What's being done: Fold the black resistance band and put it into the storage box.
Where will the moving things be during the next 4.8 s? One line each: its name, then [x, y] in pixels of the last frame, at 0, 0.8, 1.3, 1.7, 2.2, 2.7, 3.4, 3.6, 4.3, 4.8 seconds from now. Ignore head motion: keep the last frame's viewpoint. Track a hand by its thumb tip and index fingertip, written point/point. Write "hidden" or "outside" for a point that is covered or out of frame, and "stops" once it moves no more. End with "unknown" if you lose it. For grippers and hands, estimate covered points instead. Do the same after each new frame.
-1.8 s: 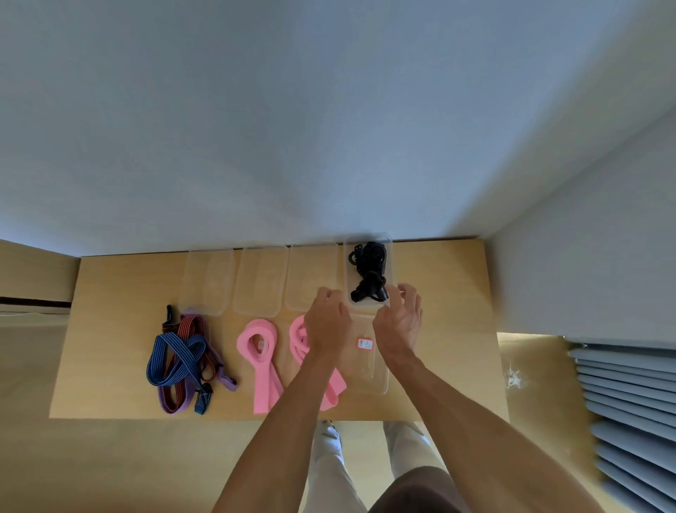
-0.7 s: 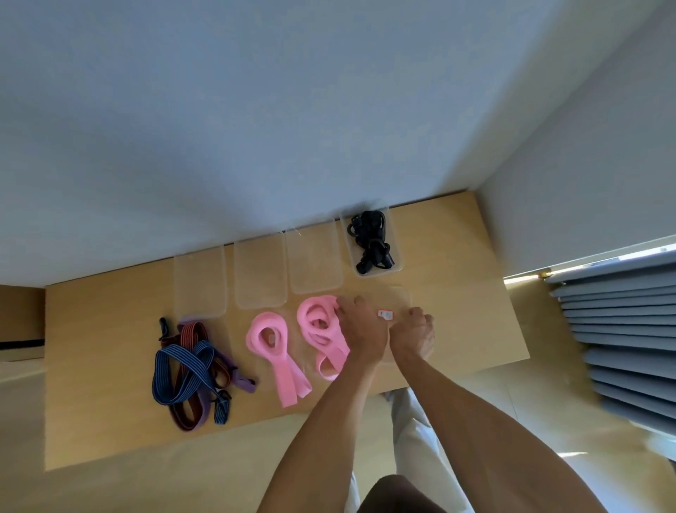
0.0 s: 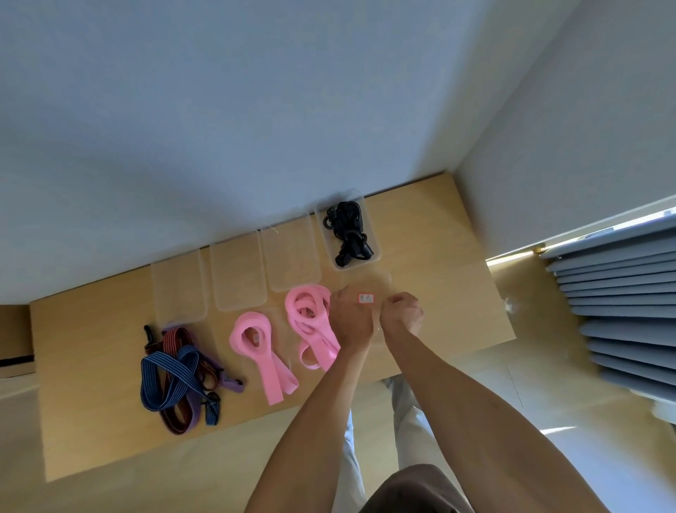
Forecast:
clear plastic storage box: [348, 233] [348, 233] [359, 255] [363, 258] [365, 260] [366, 260] [369, 264] [370, 261] [354, 240] [353, 235]
clear lid with red-edged label: [368, 307] [354, 243] [361, 264] [362, 253] [364, 256] [366, 256] [369, 259] [370, 257] [357, 235] [355, 232]
black resistance band: [348, 232] [348, 232] [361, 255] [364, 257] [364, 258] [365, 258] [369, 263] [370, 261] [361, 236] [356, 233]
left hand: [353, 309]/[361, 298] [327, 236]/[327, 241] [328, 252]/[336, 254] [325, 254]/[333, 255] [326, 246]/[331, 247] [325, 237]/[333, 238] [347, 304]/[350, 305] [341, 285]/[346, 287] [365, 253]/[347, 221] [350, 240]/[338, 227]
right hand: [392, 307]/[386, 301] [386, 232]/[377, 231] [392, 253]/[388, 255] [392, 237]/[384, 236] [390, 242]/[387, 225] [385, 233]/[381, 231] [405, 285]/[402, 269] [407, 274]/[399, 264] [377, 253]/[376, 230] [375, 255]/[368, 228]

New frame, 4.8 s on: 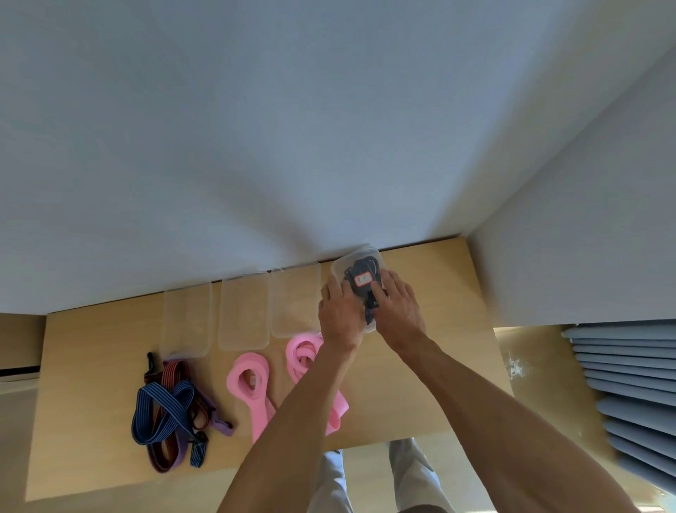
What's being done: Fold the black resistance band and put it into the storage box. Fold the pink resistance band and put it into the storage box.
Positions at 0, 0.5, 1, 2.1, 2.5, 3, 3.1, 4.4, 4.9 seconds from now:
clear plastic storage box: [361, 289] [371, 287] [374, 300] stops
clear lid with red-edged label: [363, 286] [371, 284] [372, 297] stops
pink resistance band: [303, 361] [303, 361] [286, 410] outside outside hidden hidden hidden hidden
left hand: [357, 295]/[347, 280] [331, 329]/[333, 322] [299, 398]/[300, 404] [261, 380]/[278, 382] [262, 425]/[254, 413] outside outside outside/[49, 415] outside/[60, 418]
right hand: [380, 314]/[377, 286] [375, 323]/[370, 313] [335, 406]/[338, 394] [258, 432]/[257, 425] [251, 401]/[254, 420] [181, 479]/[183, 482] [188, 491]/[191, 503] [50, 419]/[58, 395] [70, 413]/[84, 395]

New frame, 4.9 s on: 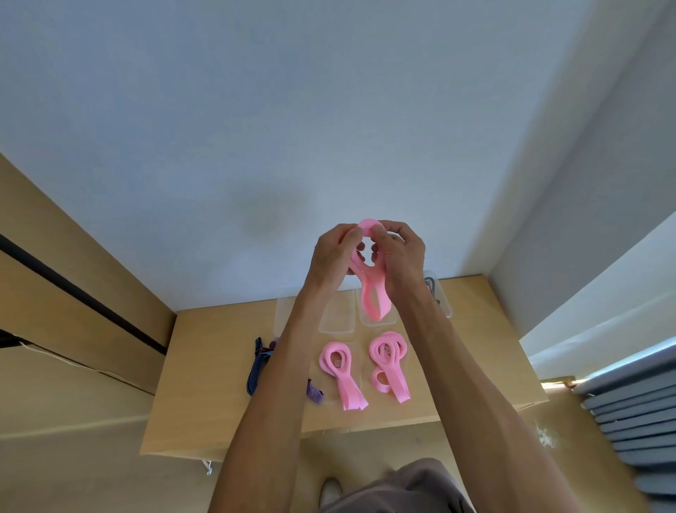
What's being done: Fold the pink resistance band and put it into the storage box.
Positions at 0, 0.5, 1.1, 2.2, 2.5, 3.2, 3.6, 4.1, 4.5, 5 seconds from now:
pink resistance band: [371, 270] [365, 252] [356, 250] [377, 277] [372, 280] [361, 279] [364, 281] [379, 272] [390, 286] [372, 288]
left hand: [359, 234]/[367, 236] [345, 233]/[342, 219] [339, 253]/[347, 245] [372, 268]/[378, 264] [358, 281]/[362, 277] [358, 271]/[360, 273] [359, 267]/[353, 273] [353, 269]/[353, 270] [386, 290]/[382, 289] [360, 290]/[359, 285]
right hand: [373, 233]/[374, 231] [373, 251]/[364, 258] [370, 272]/[362, 267] [374, 271]/[380, 269] [369, 279]/[383, 277] [364, 262]/[370, 277] [364, 259]/[359, 282] [389, 268]/[391, 267] [398, 284]/[409, 287] [381, 284]/[383, 273]

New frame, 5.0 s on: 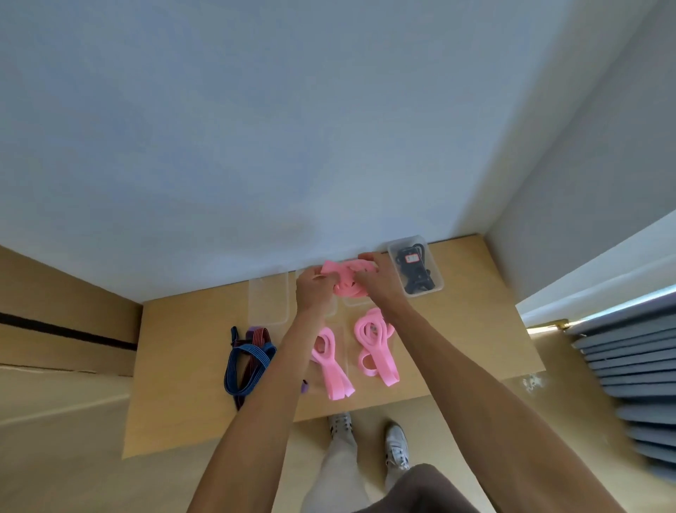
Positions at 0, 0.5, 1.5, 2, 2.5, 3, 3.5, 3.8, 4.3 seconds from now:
left hand: [334, 280]/[333, 275] [338, 271]/[338, 266] [348, 287]/[356, 279] [351, 294]/[355, 278] [345, 299]/[348, 302] [356, 331]/[356, 334] [368, 328]/[364, 327] [358, 327]/[368, 332] [361, 326]/[360, 332]
right hand: [359, 273]/[360, 257] [361, 268]/[367, 257] [371, 284]/[367, 280] [369, 286]/[367, 280] [388, 308]/[384, 300] [385, 342]/[387, 336] [392, 332]/[391, 323] [389, 324]/[383, 319] [397, 331]/[390, 329]

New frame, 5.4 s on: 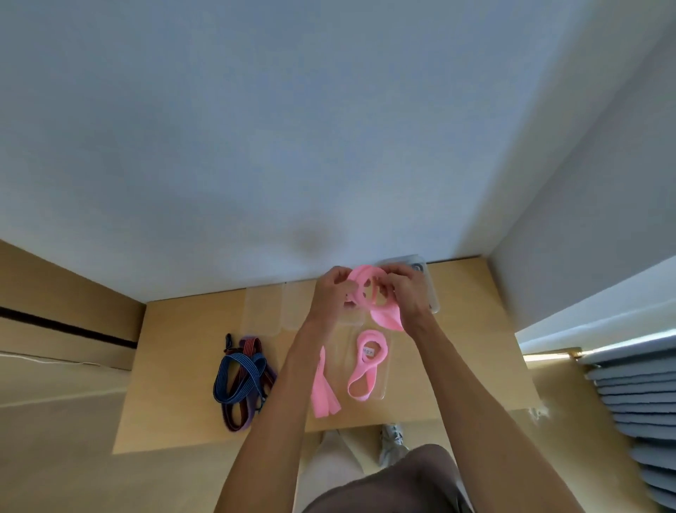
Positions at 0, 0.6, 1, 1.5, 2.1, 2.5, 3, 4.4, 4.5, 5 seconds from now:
pink resistance band: [375, 296] [282, 304] [231, 331] [280, 305] [337, 310] [343, 345] [332, 342] [320, 336] [332, 323] [331, 328]
left hand: [359, 292]/[360, 285] [289, 291]/[284, 298] [238, 307]/[239, 302] [247, 282]/[241, 272] [281, 303]/[280, 291] [304, 303]/[310, 320] [330, 344]/[328, 340] [335, 318]/[331, 304] [331, 324]/[329, 304] [297, 351]/[321, 357]
right hand: [383, 285]/[375, 278] [291, 281]/[303, 292] [232, 311]/[225, 333] [331, 301]/[319, 319] [393, 295]/[385, 309] [365, 297]/[363, 306] [343, 300]/[341, 312] [313, 295]/[312, 319] [326, 299]/[324, 314] [351, 310]/[338, 302]

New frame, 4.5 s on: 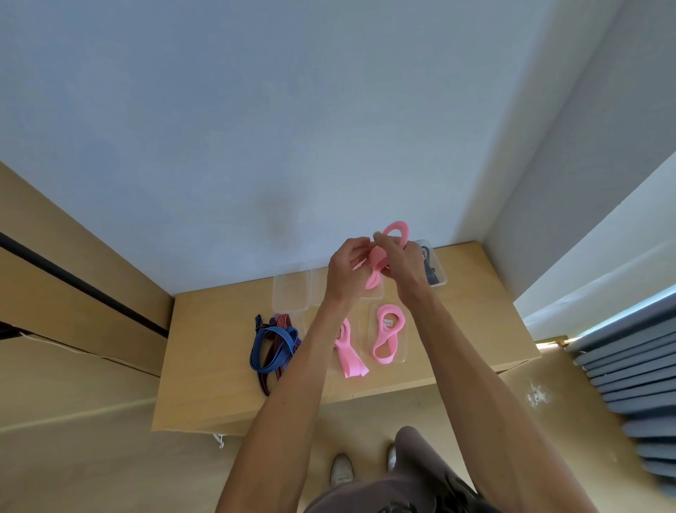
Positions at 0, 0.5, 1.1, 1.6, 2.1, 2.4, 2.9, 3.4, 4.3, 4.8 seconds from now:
pink resistance band: [381, 254] [380, 259] [373, 280] [372, 270] [367, 271] [372, 267] [366, 262] [366, 271] [366, 283] [360, 265]
left hand: [377, 260]/[373, 247] [343, 295]/[362, 300] [361, 276]/[355, 275] [365, 274]/[372, 264] [368, 263]/[368, 269] [368, 267]/[370, 270] [341, 271]/[328, 271] [355, 260]/[361, 271] [359, 290]/[359, 297] [357, 262]/[355, 266]
right hand: [375, 236]/[372, 251] [393, 247]/[382, 242] [388, 267]/[386, 277] [374, 252]/[368, 261] [369, 262]/[366, 274] [385, 262]/[381, 277] [392, 255]/[384, 259] [385, 248]/[382, 249] [370, 278]/[377, 268] [367, 260]/[370, 251]

